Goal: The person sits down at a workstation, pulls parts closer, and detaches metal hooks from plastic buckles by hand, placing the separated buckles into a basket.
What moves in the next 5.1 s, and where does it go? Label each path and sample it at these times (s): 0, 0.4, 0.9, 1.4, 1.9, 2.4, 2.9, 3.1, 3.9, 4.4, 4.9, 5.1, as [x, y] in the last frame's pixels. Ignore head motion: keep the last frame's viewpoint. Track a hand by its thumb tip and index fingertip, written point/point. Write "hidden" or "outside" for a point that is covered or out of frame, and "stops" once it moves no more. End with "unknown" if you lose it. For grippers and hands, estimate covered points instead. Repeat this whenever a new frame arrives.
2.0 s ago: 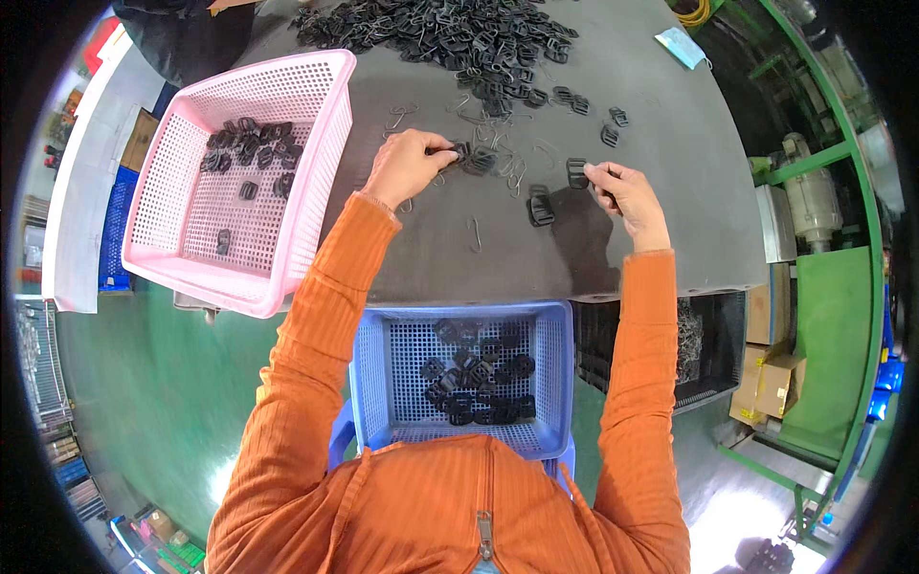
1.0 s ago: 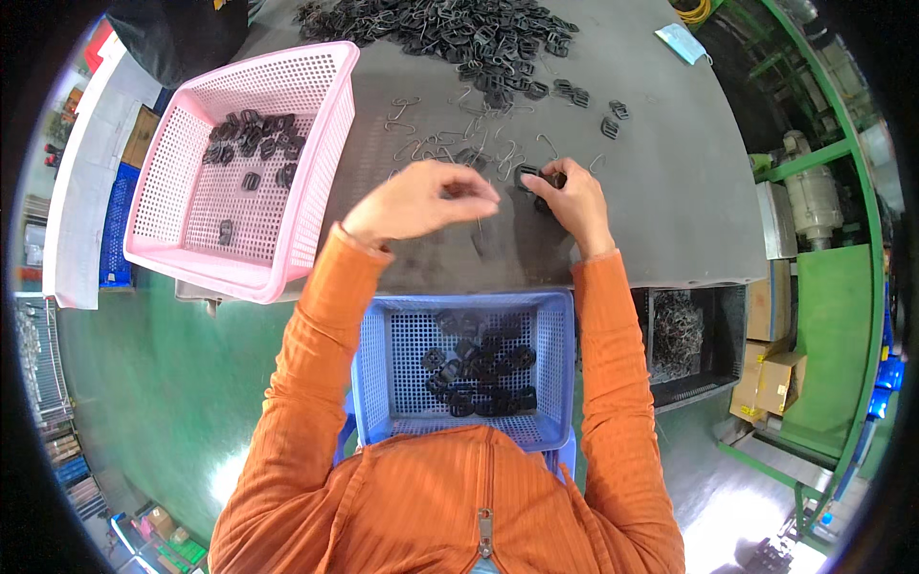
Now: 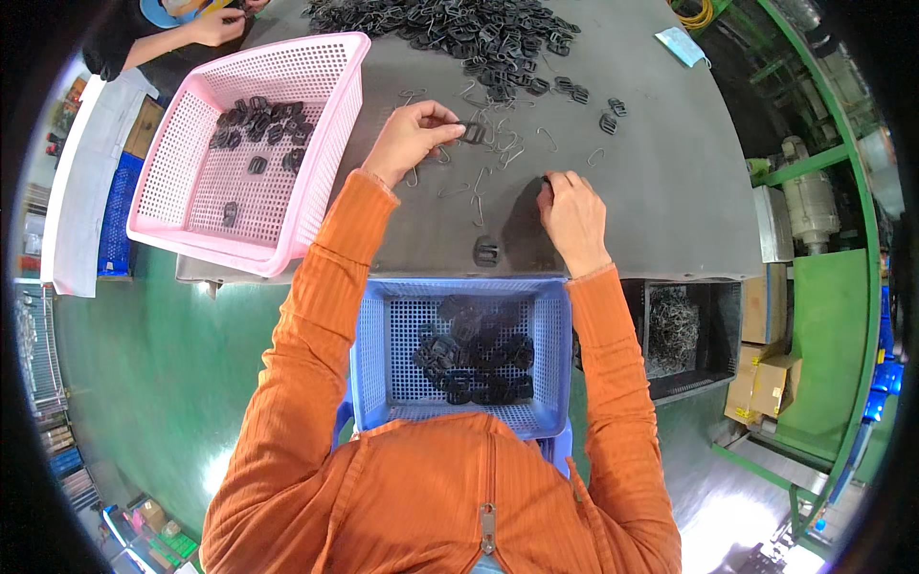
black plastic buckle: [472, 132] [457, 163] [438, 206] [438, 206] [429, 211] [384, 218] hidden hidden hidden hidden hidden hidden
bunch of metal hooks: [488, 146] [488, 146] [478, 130] [471, 150] [429, 169] [403, 167] hidden hidden hidden hidden hidden hidden
left hand: [454, 124]/[449, 119] [468, 176]/[466, 169] [444, 104]/[420, 77] [414, 175]/[415, 159] [432, 220]/[429, 205] [363, 221]/[368, 200] [429, 334]/[439, 325] [449, 344]/[459, 339] [502, 67]/[486, 50] [427, 95]/[428, 82] [457, 105]/[461, 81] [508, 153]/[515, 133]
right hand: [539, 191]/[546, 177] [490, 266]/[491, 255] [528, 146]/[546, 116] [518, 165]/[523, 137] [443, 178]/[439, 147] [389, 186]/[397, 141] [653, 219]/[657, 202] [693, 285]/[699, 276] [496, 79]/[506, 57] [538, 98]/[542, 88] [581, 79]/[578, 70] [550, 136]/[554, 129]

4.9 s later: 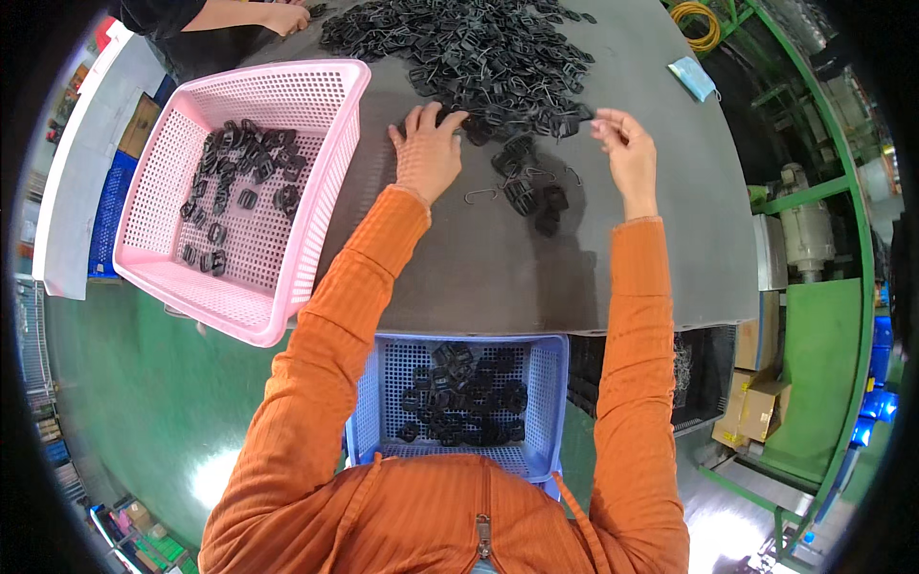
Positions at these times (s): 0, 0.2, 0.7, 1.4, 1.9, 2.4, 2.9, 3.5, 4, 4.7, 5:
black plastic buckle: hidden hidden hidden hidden hidden [590, 191] [602, 205] [621, 208] [632, 219] [625, 215] [595, 213]
left hand: [464, 145]/[470, 117] [516, 202]/[524, 182] [507, 192]/[508, 169] [561, 150]/[546, 131] [527, 122]/[522, 122] [520, 140]/[513, 138] [498, 179]/[504, 179] [517, 251]/[527, 234] [508, 243]/[517, 213] [507, 245]/[513, 218] [587, 246]/[598, 204]
right hand: [597, 126]/[594, 115] [559, 185]/[564, 176] [531, 146]/[533, 138] [613, 157]/[620, 150] [547, 176]/[562, 174] [596, 193]/[597, 197] [607, 200]/[609, 188] [629, 200]/[633, 193] [637, 209]/[641, 204] [634, 210]/[637, 204] [609, 207]/[610, 194]

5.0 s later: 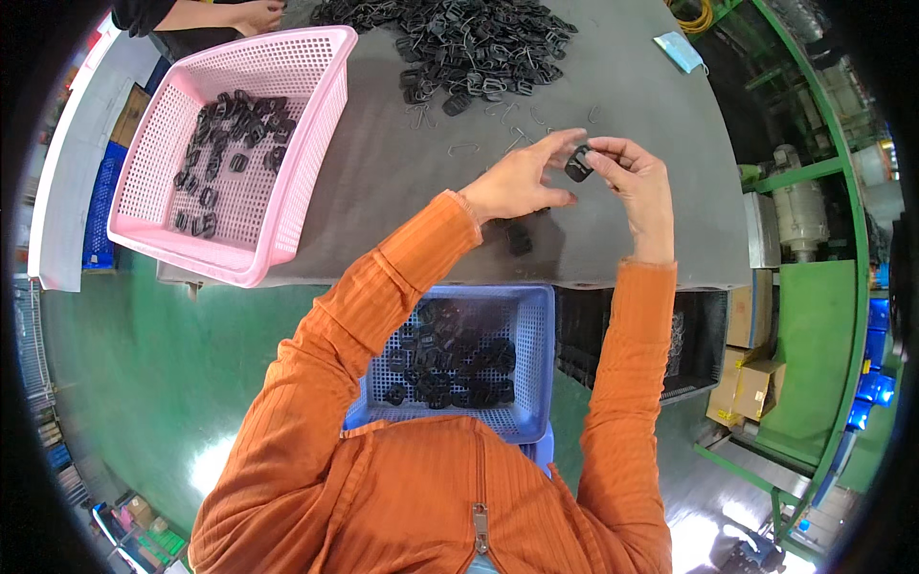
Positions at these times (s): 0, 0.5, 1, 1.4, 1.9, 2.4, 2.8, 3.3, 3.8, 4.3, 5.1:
small group of black buckles: [517, 232] [517, 232] [517, 232] [500, 206] [463, 361] hidden hidden hidden hidden hidden hidden
handful of black buckles with hooks: hidden hidden hidden hidden hidden [477, 68] [539, 97] [541, 118] [541, 118] [541, 118] hidden
left hand: [571, 194]/[582, 155] [577, 183]/[583, 152] [545, 141]/[544, 145] [487, 181]/[484, 178] [450, 197]/[448, 185] [470, 95]/[461, 61] [503, 118]/[522, 106] [491, 76]/[481, 54] [439, 50]/[429, 37] [469, 117]/[466, 109] [426, 106]/[435, 92]
right hand: [592, 157]/[593, 146] [593, 147]/[595, 137] [583, 156]/[582, 146] [523, 174]/[526, 170] [492, 210]/[492, 202] [484, 101]/[490, 58] [548, 113]/[544, 99] [507, 97]/[515, 49] [572, 70]/[570, 63] [572, 138]/[568, 123] [554, 98]/[546, 91]

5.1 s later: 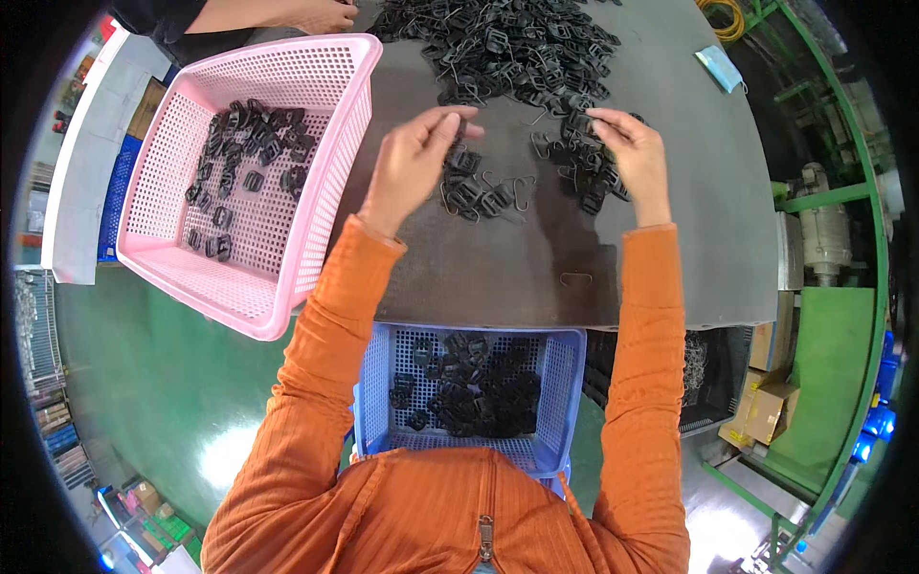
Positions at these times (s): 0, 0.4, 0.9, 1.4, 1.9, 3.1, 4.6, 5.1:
left hand: [458, 130]/[468, 114] [433, 159]/[418, 142] [464, 185]/[451, 172] [455, 172]/[447, 171] [511, 343]/[510, 322] [515, 227]/[521, 198] [483, 143]/[475, 127] [478, 106]/[480, 109]
right hand: [596, 123]/[588, 114] [473, 150]/[497, 137] [511, 185]/[516, 172] [544, 174]/[559, 176] [583, 184]/[596, 191] [590, 236]/[595, 216] [545, 142]/[558, 129] [601, 122]/[601, 114]

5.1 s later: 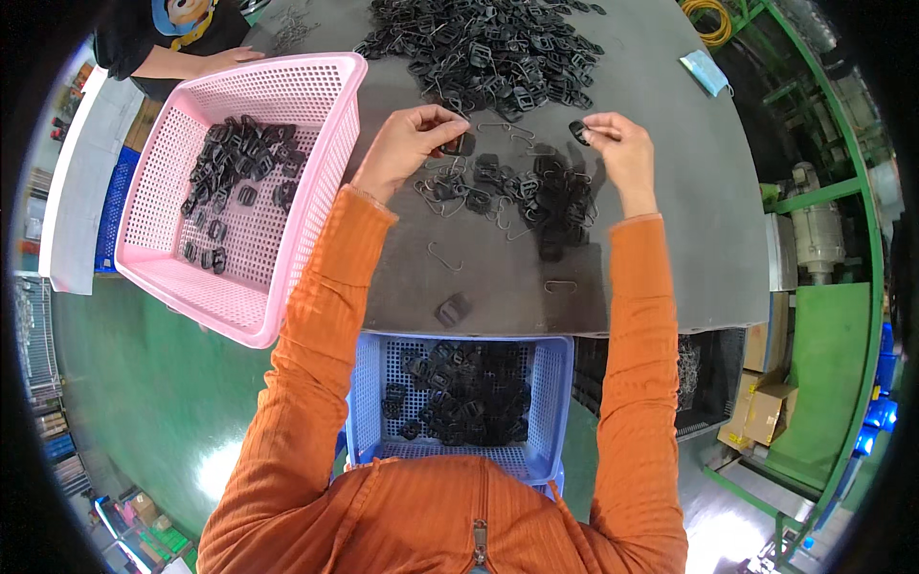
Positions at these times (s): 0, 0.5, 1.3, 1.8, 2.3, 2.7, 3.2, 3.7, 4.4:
left hand: [461, 121]/[464, 124] [498, 150]/[483, 140] [490, 214]/[470, 197] [457, 163]/[441, 161] [464, 304]/[462, 278] [495, 200]/[482, 185] [489, 172]/[484, 162] [477, 154]/[478, 152] [545, 218]/[532, 206]
right hand: [583, 133]/[583, 124] [547, 167]/[560, 155] [568, 189]/[573, 183] [585, 176]/[592, 182] [540, 252]/[540, 223] [544, 170]/[554, 160] [529, 180]/[541, 166] [581, 158]/[583, 161] [579, 186]/[590, 178]

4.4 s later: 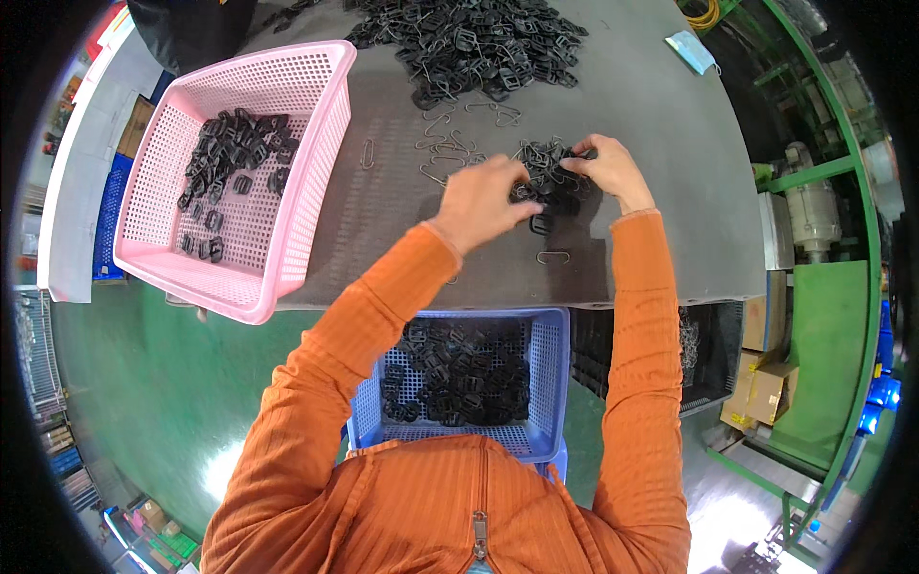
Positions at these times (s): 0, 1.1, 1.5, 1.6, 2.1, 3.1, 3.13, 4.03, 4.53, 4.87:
black plastic buckle: hidden [618, 167] [647, 176] [597, 226] hidden hidden hidden hidden hidden hidden
black plastic buckle: hidden hidden hidden hidden [549, 185] [621, 181] [619, 181] hidden hidden hidden
left hand: [534, 191]/[521, 179] [539, 245]/[537, 230] [537, 125]/[520, 123] [537, 126]/[516, 120] [516, 112]/[509, 110] [530, 146]/[527, 145] [542, 165]/[533, 156] [482, 121]/[486, 117] [486, 225]/[496, 220] [545, 227]/[540, 209]
right hand: [568, 161]/[578, 153] [626, 165]/[629, 173] [642, 188]/[633, 188] [601, 236]/[596, 231] [548, 189]/[559, 174] [627, 172]/[627, 169] [629, 173]/[629, 170] [563, 188]/[570, 183] [512, 322]/[511, 313] [566, 215]/[579, 199]

